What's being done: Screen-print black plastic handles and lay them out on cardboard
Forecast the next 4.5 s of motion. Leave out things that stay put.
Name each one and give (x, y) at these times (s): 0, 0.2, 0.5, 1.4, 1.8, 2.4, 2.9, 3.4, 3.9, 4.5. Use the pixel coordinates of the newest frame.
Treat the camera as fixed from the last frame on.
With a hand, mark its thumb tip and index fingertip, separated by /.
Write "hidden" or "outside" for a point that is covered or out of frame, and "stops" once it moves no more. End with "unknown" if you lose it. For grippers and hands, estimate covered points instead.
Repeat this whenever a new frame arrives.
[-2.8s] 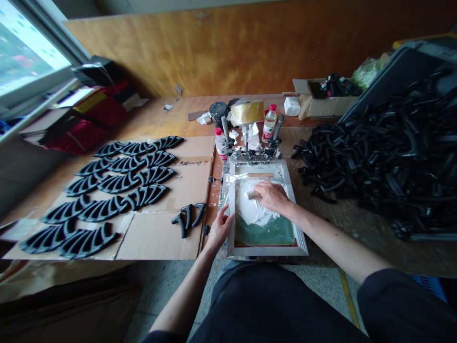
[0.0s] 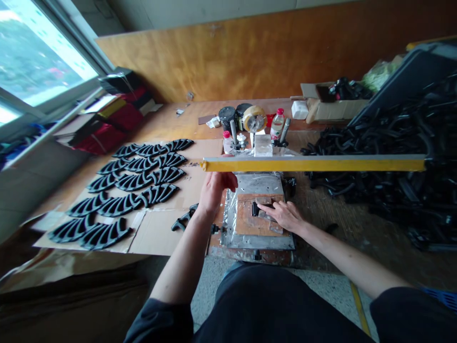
aluminium screen-printing frame: (300, 163) (275, 210) (270, 210) (270, 209) (284, 191) (296, 161) (296, 161) (296, 161) (273, 210) (269, 209)
clear squeegee block: (263, 146) (263, 146) (263, 178) (263, 198) (258, 146) (258, 146) (258, 146) (258, 146) (258, 146) (261, 216)
black plastic handle: (260, 208) hidden hidden hidden hidden (244, 214) (171, 234) stops
black plastic handle: hidden hidden hidden hidden hidden hidden (293, 184) (261, 209) hidden hidden
left hand: (216, 164)/(234, 170) (226, 199)/(234, 197) (238, 216)/(234, 206) (238, 215)/(235, 206) (211, 178)/(231, 179) (247, 217)/(251, 221) (181, 232)/(180, 239) (200, 189)/(205, 193) (228, 201)/(234, 197) (238, 216)/(234, 205)
right hand: (274, 210)/(263, 204) (304, 183)/(298, 183) (267, 184)/(266, 173) (262, 206)/(258, 201) (303, 162)/(300, 165) (255, 214)/(257, 218) (294, 188)/(297, 179) (270, 210)/(259, 205) (294, 186)/(295, 185) (269, 214)/(265, 217)

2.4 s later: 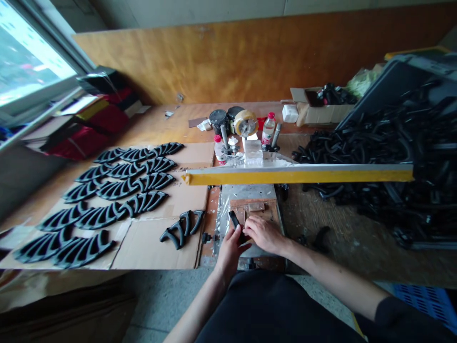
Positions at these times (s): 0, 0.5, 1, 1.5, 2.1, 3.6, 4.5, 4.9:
aluminium screen-printing frame: (286, 172) (286, 172) (286, 172) (266, 220) (262, 216) (296, 154) stops
clear squeegee block: (253, 153) (253, 153) (253, 153) (253, 153) (254, 228) (254, 148) stops
black plastic handle: (171, 236) (171, 236) (171, 236) (171, 236) (171, 236) (171, 236) (155, 249) (144, 238)
black plastic handle: (236, 224) (158, 247) (159, 248) (159, 248) (159, 248) (159, 248) (140, 266) (128, 249)
black plastic handle: hidden (286, 187) (254, 215) hidden hidden (253, 216) (185, 217) (197, 214)
bunch of black plastic handles: (188, 225) (188, 225) (188, 225) (188, 225) (188, 225) (188, 225) (149, 244) (140, 233)
left hand: (240, 225)/(244, 228) (170, 243)/(169, 250) (190, 198)/(195, 201) (219, 210)/(226, 205) (231, 224)/(227, 212) (249, 224)/(257, 227) (160, 259)/(163, 263) (152, 245)/(152, 250)
right hand: (248, 221)/(250, 225) (286, 191)/(289, 182) (264, 216)/(252, 211) (286, 191)/(287, 189) (262, 221)/(258, 224) (258, 212)/(259, 215) (184, 229)/(185, 226) (174, 226)/(178, 224)

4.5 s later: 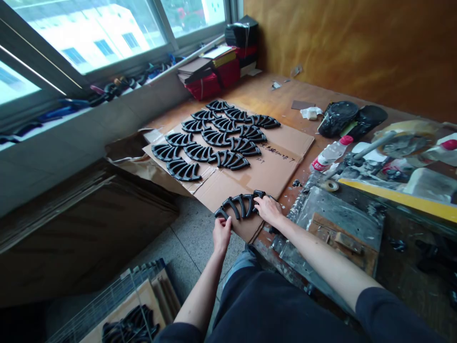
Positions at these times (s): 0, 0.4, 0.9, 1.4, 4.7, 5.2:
black plastic handle: (232, 207) (226, 192) (224, 188) (219, 174) hidden hidden
black plastic handle: (222, 214) (217, 194) (216, 190) (211, 171) hidden hidden
black plastic handle: (260, 195) (271, 200) (271, 200) (266, 206) hidden hidden
bunch of black plastic handles: (242, 206) (236, 191) (232, 187) (223, 179) hidden hidden
left hand: (230, 216)/(227, 220) (226, 200)/(223, 202) (246, 208)/(239, 195) (223, 199)/(225, 189) unknown
right hand: (256, 206)/(255, 202) (248, 197)/(249, 196) (245, 200)/(244, 197) (270, 204)/(267, 201) outside unknown

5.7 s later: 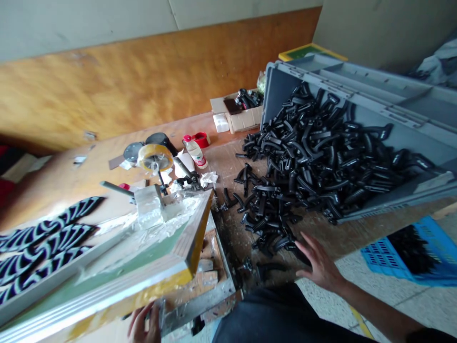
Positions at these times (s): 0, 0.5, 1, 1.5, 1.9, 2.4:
aluminium screen-printing frame: (125, 255) (125, 255) (125, 255) (125, 255) (125, 255) (182, 275)
black plastic handle: hidden (126, 298) (129, 294) (121, 305) (100, 324) outside
black plastic handle: (301, 254) (264, 229) (294, 235) (176, 272) (167, 278) hidden
left hand: (157, 304)/(156, 304) (151, 302)/(151, 297) (130, 305)/(130, 301) (118, 322)/(118, 315) (79, 298)/(93, 285) (86, 312)/(121, 288)
right hand: (296, 265)/(295, 240) (271, 234)/(263, 220) (291, 234)/(292, 226) (183, 267)/(182, 267) (172, 280)/(165, 265) unknown

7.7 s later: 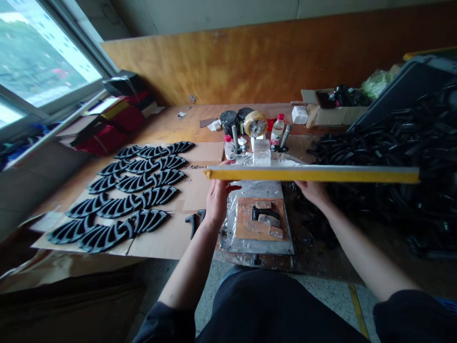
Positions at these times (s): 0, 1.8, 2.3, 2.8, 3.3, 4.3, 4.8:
aluminium screen-printing frame: (296, 171) (276, 213) (270, 213) (270, 214) (282, 200) (299, 169) (299, 169)
clear squeegee block: (261, 152) (261, 152) (258, 214) (265, 224) (260, 151) stops
left hand: (218, 172)/(232, 170) (227, 202)/(235, 203) (239, 219)/(236, 211) (239, 219)/(236, 211) (219, 184)/(233, 185) unknown

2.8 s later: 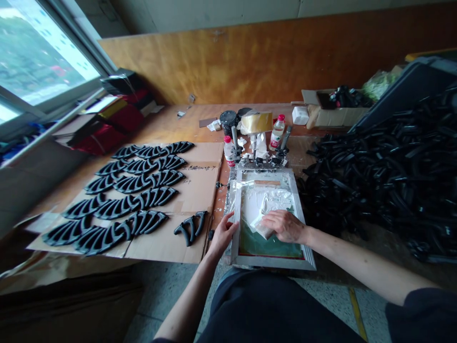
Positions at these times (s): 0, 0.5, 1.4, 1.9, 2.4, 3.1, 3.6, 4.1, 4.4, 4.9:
aluminium screen-printing frame: (269, 217) (282, 204) (299, 172) (299, 172) (273, 218) (269, 216) (270, 218) (291, 186) (298, 170) (298, 170)
clear squeegee block: (264, 228) (260, 153) (260, 153) (260, 153) (260, 153) (265, 228) (264, 212) (267, 157) stops
black plastic handle: hidden hidden hidden (261, 217) hidden hidden hidden (264, 217) (263, 216) (185, 239)
left hand: (238, 222)/(235, 214) (218, 188)/(232, 188) unknown
right hand: (268, 225)/(262, 227) (305, 162)/(301, 162) (307, 210)/(298, 205) (267, 216)/(256, 214) (305, 187)/(299, 187) (272, 223)/(268, 228) (263, 214)/(258, 212) (295, 182)/(295, 187) (267, 216)/(270, 216) (301, 202)/(297, 203)

